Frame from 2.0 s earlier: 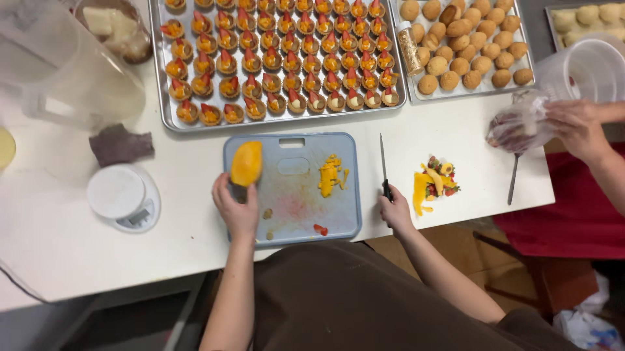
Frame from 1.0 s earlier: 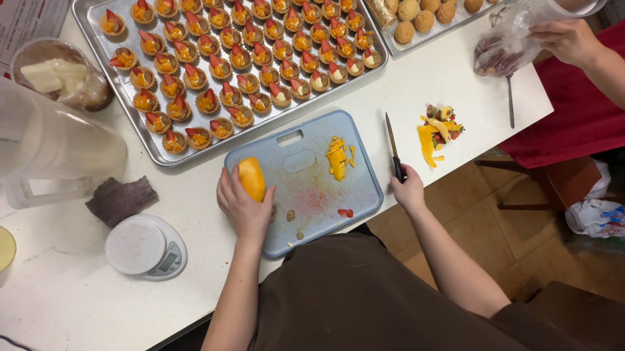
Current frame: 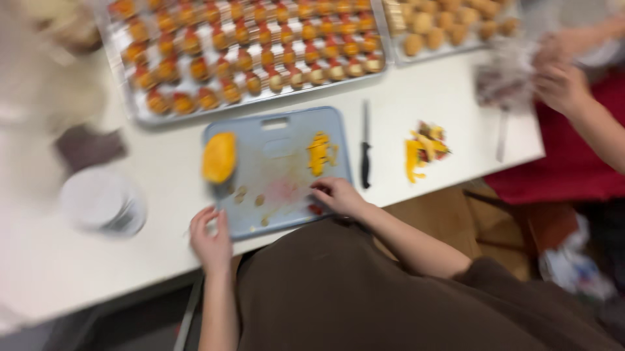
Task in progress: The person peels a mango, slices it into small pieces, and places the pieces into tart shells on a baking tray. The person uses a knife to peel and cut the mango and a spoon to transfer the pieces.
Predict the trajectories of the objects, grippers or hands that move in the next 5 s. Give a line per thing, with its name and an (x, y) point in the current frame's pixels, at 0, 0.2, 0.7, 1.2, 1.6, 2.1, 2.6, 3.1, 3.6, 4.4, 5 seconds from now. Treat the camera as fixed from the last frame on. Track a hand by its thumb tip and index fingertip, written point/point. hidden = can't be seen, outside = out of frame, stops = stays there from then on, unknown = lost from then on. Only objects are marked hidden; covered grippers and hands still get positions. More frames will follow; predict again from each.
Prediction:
long metal spoon: (502, 132) (502, 132) (509, 108) (490, 107) (443, 117) (422, 170) (382, 164) (352, 160) (348, 160) (348, 131) (300, 74)
spoonful of diced mango: hidden hidden hidden hidden hidden hidden hidden hidden (312, 163) (307, 136) (265, 87)
left hand: (221, 213)/(218, 216) (235, 204)/(239, 210) (296, 164)/(297, 166) (310, 158)/(312, 162) (364, 141)/(358, 132) (379, 162)/(373, 160) (303, 194)/(299, 202) (311, 180)/(306, 167) (307, 183)/(303, 168) (304, 178)/(297, 164) (243, 95)/(239, 86)
right hand: (314, 193)/(313, 190) (355, 167)/(353, 165) (498, 129)/(505, 128) (487, 123)/(494, 125) (456, 141)/(449, 136) (441, 186)/(425, 178) (397, 166)/(385, 163) (369, 156)/(360, 158) (369, 154)/(357, 158) (369, 123)/(358, 128) (315, 71)/(307, 74)

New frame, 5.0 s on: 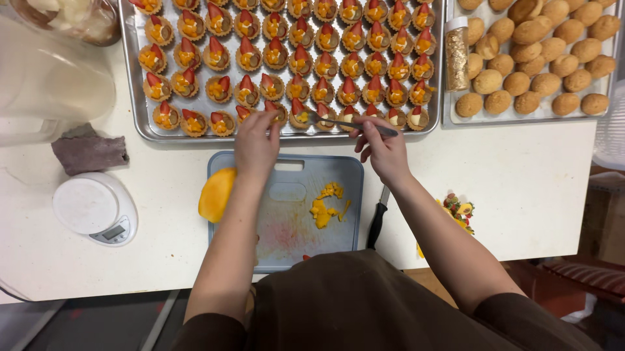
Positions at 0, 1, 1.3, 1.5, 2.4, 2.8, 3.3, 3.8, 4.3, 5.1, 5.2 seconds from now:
long metal spoon: (350, 125) (329, 113) (332, 114) (337, 114) (344, 116) (350, 123) (357, 124) (360, 126) (383, 164) (378, 205) (382, 205)
spoonful of diced mango: (304, 116) (285, 111) (288, 111) (292, 111) (300, 114) (301, 115) stops
left hand: (277, 123)/(276, 111) (265, 113)/(266, 106) (269, 111)/(269, 105) (269, 113)/(270, 108) (288, 112)/(286, 102) (305, 122)/(306, 116) (302, 122)/(301, 111) (294, 125)/(295, 111) (301, 140)/(299, 131) (326, 218)/(325, 208) (330, 219)/(327, 208)
right hand: (367, 124)/(355, 120) (351, 110)/(339, 110) (355, 111)/(343, 111) (360, 111)/(347, 111) (369, 113)/(356, 114) (367, 120)/(355, 120) (375, 123)/(364, 121) (379, 124)/(367, 123) (406, 161)/(392, 162) (403, 197)/(389, 202) (408, 197)/(393, 202)

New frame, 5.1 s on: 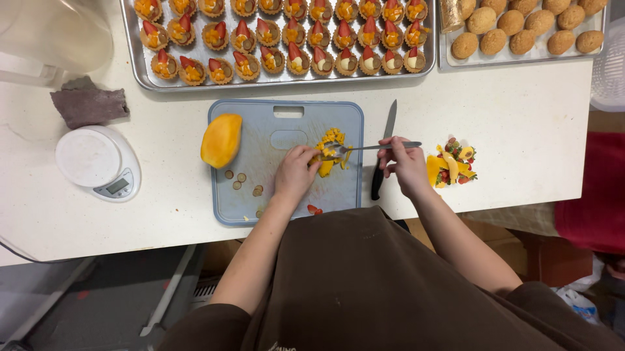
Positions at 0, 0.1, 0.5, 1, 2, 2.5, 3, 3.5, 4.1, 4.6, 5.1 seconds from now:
long metal spoon: (371, 147) (375, 147) (382, 145) (365, 112) (359, 64) (360, 66) (359, 64) (360, 67) (358, 68) (356, 69) (361, 66)
spoonful of diced mango: (328, 152) (332, 152) (335, 152) (316, 119) (309, 66) (310, 68) (308, 66) (309, 68) (304, 62) (302, 66) (283, 52)
left hand: (319, 163)/(318, 153) (322, 162)/(320, 152) (333, 157)/(333, 147) (305, 123)/(301, 110) (282, 58)/(288, 43) (279, 51)/(283, 38) (281, 60)/(284, 48) (280, 63)/(285, 50) (305, 68)/(304, 57) (300, 72)/(299, 60) (280, 55)/(277, 45)
right hand: (396, 137)/(382, 145) (401, 136)/(386, 144) (406, 132)/(391, 141) (394, 98)/(378, 107) (387, 50)/(372, 60) (389, 52)/(373, 62) (388, 50)/(372, 61) (388, 54)/(372, 63) (383, 55)/(367, 66) (381, 58)/(367, 68) (390, 55)/(373, 65)

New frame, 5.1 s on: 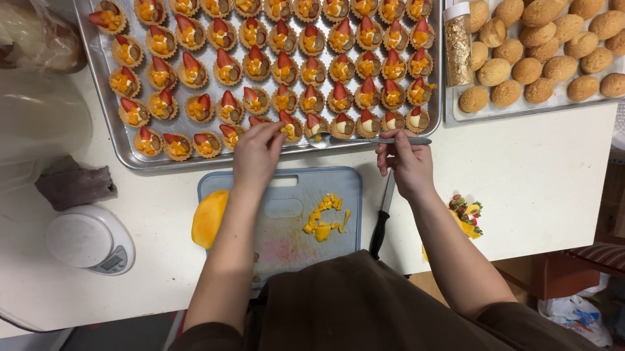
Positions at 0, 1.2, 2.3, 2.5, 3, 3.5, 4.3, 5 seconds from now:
long metal spoon: (370, 140) (378, 137) (391, 137) (392, 138) (394, 138) (395, 140) (378, 217) (365, 222)
left hand: (285, 134)/(282, 123) (283, 128)/(291, 118) (316, 132)/(323, 115) (314, 134)/(323, 115) (313, 133)/(324, 120) (312, 137)/(322, 123) (321, 231)/(319, 214) (319, 224)/(320, 213)
right hand: (402, 133)/(384, 138) (408, 130)/(391, 135) (421, 132)/(403, 137) (422, 132)/(404, 137) (423, 133)/(406, 137) (425, 134)/(408, 137) (394, 218)/(383, 217) (383, 220)/(370, 220)

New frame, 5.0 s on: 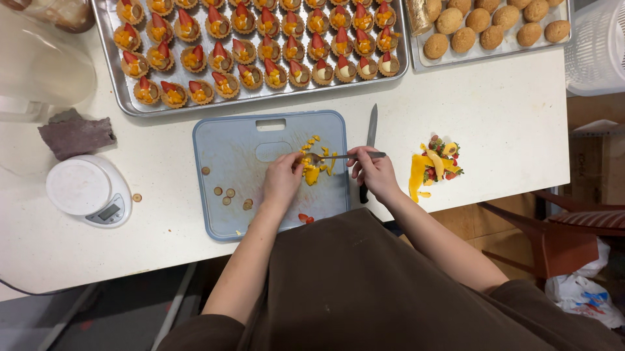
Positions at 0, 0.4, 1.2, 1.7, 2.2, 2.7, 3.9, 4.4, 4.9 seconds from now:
long metal spoon: (345, 157) (357, 145) (342, 66) (336, 60) (333, 55) (331, 56) (329, 59) (328, 58) (365, 103)
spoonful of diced mango: (307, 161) (309, 155) (296, 77) (297, 74) (294, 79) stops
left hand: (302, 164)/(301, 154) (299, 156)/(299, 148) (289, 70)/(287, 61) (287, 75)/(288, 71) (285, 76)/(284, 68) (286, 73)/(282, 63) (282, 73)/(280, 61) (282, 74)/(282, 69) (272, 92)/(272, 83)
right hand: (360, 151)/(349, 155) (382, 133)/(370, 142) (363, 52)/(351, 63) (350, 55)/(341, 60) (344, 52)/(338, 57) (344, 51)/(337, 58) (341, 54)/(334, 61) (339, 55)/(333, 61) (381, 90)/(371, 103)

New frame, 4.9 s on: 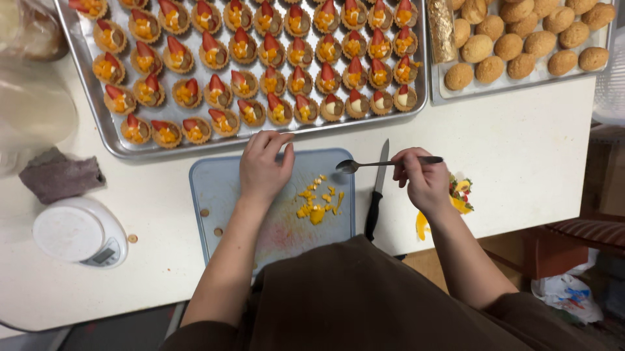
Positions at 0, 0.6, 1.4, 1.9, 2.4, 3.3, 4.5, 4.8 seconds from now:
long metal spoon: (389, 163) (368, 218) (395, 155) (391, 111) (396, 106) (387, 111) (384, 114) (384, 118)
spoonful of diced mango: hidden (330, 221) (339, 151) hidden hidden (337, 104) stops
left hand: (289, 146)/(290, 138) (320, 231)/(321, 216) (313, 170)/(312, 160) (339, 113)/(341, 105) (331, 110)/(341, 98) (329, 108)/(329, 100) (326, 117)/(328, 110) (325, 119)/(328, 112)
right hand: (407, 153)/(394, 161) (385, 213)/(374, 216) (428, 147)/(410, 152) (410, 105)/(397, 109) (415, 103)/(402, 106) (398, 109)/(390, 113) (391, 116)/(387, 118) (391, 118)/(387, 120)

